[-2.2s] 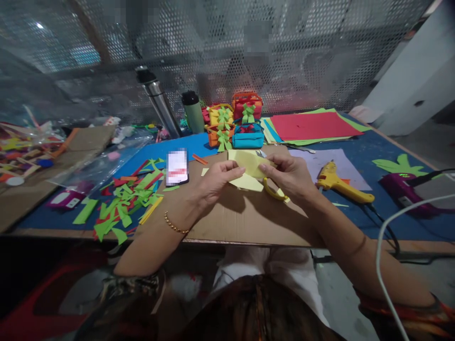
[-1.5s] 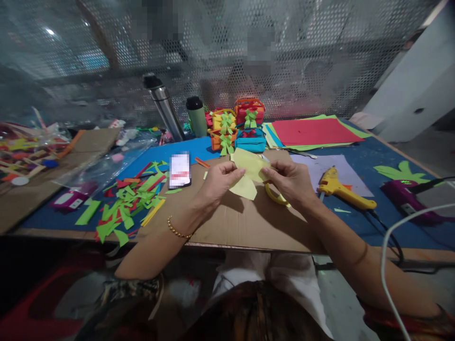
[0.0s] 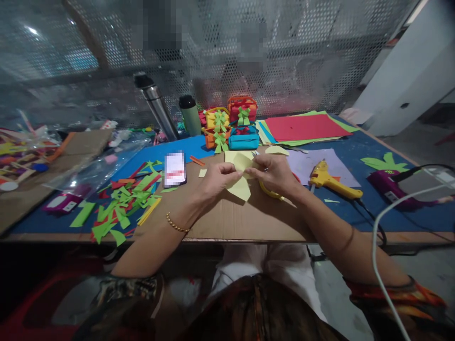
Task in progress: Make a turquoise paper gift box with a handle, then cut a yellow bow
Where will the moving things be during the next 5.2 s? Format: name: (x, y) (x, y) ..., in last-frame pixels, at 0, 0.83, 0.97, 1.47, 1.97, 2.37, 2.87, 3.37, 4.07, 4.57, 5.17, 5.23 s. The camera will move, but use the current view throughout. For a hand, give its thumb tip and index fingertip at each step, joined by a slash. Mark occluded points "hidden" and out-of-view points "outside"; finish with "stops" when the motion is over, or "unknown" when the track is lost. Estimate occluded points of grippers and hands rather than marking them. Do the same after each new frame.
yellow paper bow cutout: (241, 175) (240, 176) (240, 174) (239, 174) (241, 176) (242, 173) (245, 172) (233, 159) (205, 139) (196, 136) (202, 139) (203, 139)
scissors with yellow and red handles: (267, 184) (267, 184) (267, 184) (267, 184) (267, 184) (267, 184) (267, 184) (269, 173) (281, 160) (261, 172) stops
left hand: (246, 175)/(240, 179) (250, 176)/(237, 183) (249, 171)/(238, 178) (245, 167)/(237, 173) (247, 168)/(242, 172) (245, 166)/(239, 174) (246, 169)/(244, 169) (232, 157)/(229, 163) (205, 138)/(204, 141) (197, 133)/(195, 139) (205, 137)/(203, 141) (205, 137)/(203, 143)
right hand: (242, 168)/(257, 173) (245, 161)/(258, 174) (247, 156)/(254, 170) (237, 172)/(246, 180) unknown

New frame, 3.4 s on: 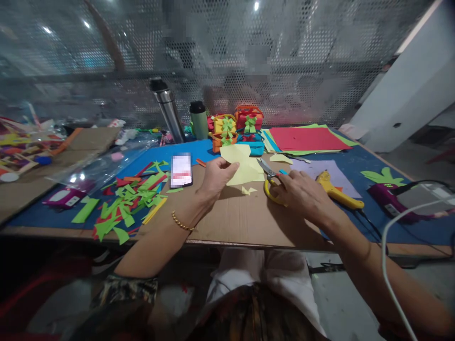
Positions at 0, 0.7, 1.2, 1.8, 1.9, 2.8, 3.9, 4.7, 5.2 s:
yellow paper bow cutout: (240, 164) (215, 143) (208, 139) (213, 142) (214, 143) (217, 144) (223, 146) (226, 148) (226, 149)
scissors with yellow and red handles: (273, 180) (287, 168) (268, 177) (268, 179) (268, 179) (272, 180) stops
left hand: (240, 162)/(236, 167) (215, 142)/(214, 144) (210, 136)/(206, 142) (216, 141)/(213, 145) (217, 141)/(213, 147) (218, 142)/(215, 147) (227, 146)/(220, 150) (231, 149)/(226, 151) (233, 149)/(227, 153)
right hand: (276, 185)/(278, 185) (275, 180)/(271, 166) (253, 185)/(256, 181) (255, 186)/(254, 183) (254, 187)/(254, 182) (259, 188)/(257, 185) stops

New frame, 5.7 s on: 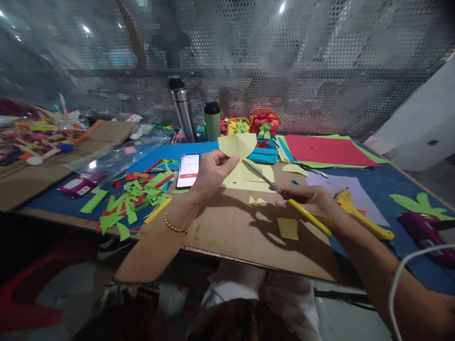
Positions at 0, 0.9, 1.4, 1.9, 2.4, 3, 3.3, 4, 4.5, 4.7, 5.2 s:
yellow paper bow cutout: (239, 157) (240, 159) (240, 163) (227, 145) (228, 146) (233, 149) (234, 149) (234, 150) (236, 151) stops
scissors with yellow and red handles: (285, 196) (285, 197) (286, 199) (288, 193) (272, 199) stops
left hand: (246, 159)/(240, 160) (247, 160)/(241, 161) (245, 168)/(238, 173) (229, 148)/(222, 155) (231, 147)/(225, 154) (234, 150)/(230, 158) (235, 150)/(230, 159) (235, 151)/(231, 159) (238, 153)/(234, 160) (238, 153)/(234, 160) (241, 155)/(238, 163)
right hand: (271, 204)/(268, 199) (271, 206)/(269, 200) (273, 206)/(270, 203) (274, 198)/(269, 193) (256, 205)/(260, 203) (255, 207)/(258, 203) (256, 205)/(259, 202) stops

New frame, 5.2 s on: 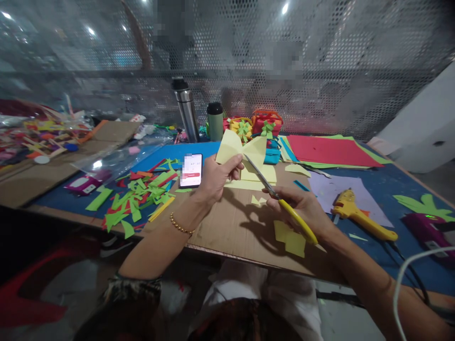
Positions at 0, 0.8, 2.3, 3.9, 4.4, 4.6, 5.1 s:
yellow paper bow cutout: (242, 152) (241, 152) (246, 157) hidden (261, 205) (261, 201) (254, 215)
scissors with yellow and red handles: (276, 197) (275, 197) (277, 201) (322, 176) (306, 183) (305, 181) (286, 199)
right hand: (260, 205)/(259, 199) (258, 202)/(257, 199) (259, 205)/(256, 202) (296, 179)/(296, 169) (275, 189)/(282, 172) (277, 187)/(285, 172) (264, 206)/(265, 192)

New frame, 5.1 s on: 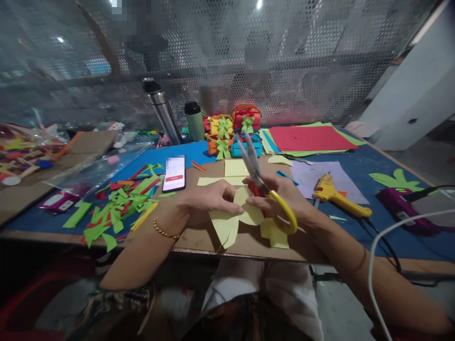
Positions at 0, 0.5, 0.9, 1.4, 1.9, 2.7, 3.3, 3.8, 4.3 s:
yellow paper bow cutout: (235, 210) (259, 159) (244, 162) (212, 143) (217, 144) (221, 147) (221, 148) (223, 150) (225, 151)
scissors with yellow and red handles: (265, 190) (302, 164) (284, 173) (279, 180) (267, 190) (269, 189) stops
left hand: (248, 215)/(233, 215) (255, 184)/(255, 181) (249, 170)/(246, 173) (216, 151)/(207, 152) (220, 149)/(212, 151) (226, 154)/(216, 152) (225, 154)/(218, 153) (229, 157)/(224, 156) (229, 159)/(221, 156)
right hand: (243, 201)/(246, 186) (276, 161)/(283, 155) (257, 174)/(264, 164) (264, 180)/(261, 180) (254, 196)/(253, 198) (252, 193)/(256, 196) (254, 195)/(256, 198) (254, 196)/(255, 198) (257, 195)/(251, 196)

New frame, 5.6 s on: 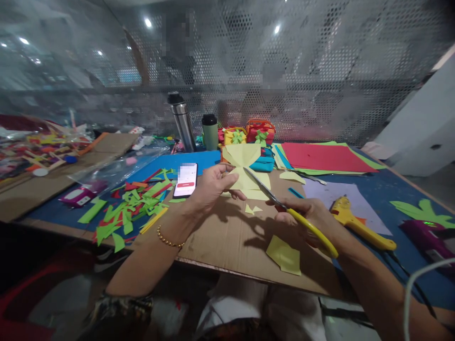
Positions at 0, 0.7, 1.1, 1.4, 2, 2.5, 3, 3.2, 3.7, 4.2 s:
yellow paper bow cutout: (241, 168) (240, 170) (240, 172) (236, 165) (219, 158) (222, 161) (222, 162) (227, 164) stops
scissors with yellow and red handles: (285, 207) (284, 209) (285, 211) (286, 206) (281, 208) (278, 209) stops
left hand: (244, 176)/(241, 174) (239, 177)/(231, 182) (239, 180)/(234, 182) (239, 175)/(233, 174) (227, 163)/(223, 169) (229, 166)/(226, 173) (229, 166)/(226, 174) (234, 169)/(230, 177) (235, 173)/(232, 180) (234, 171)/(233, 181)

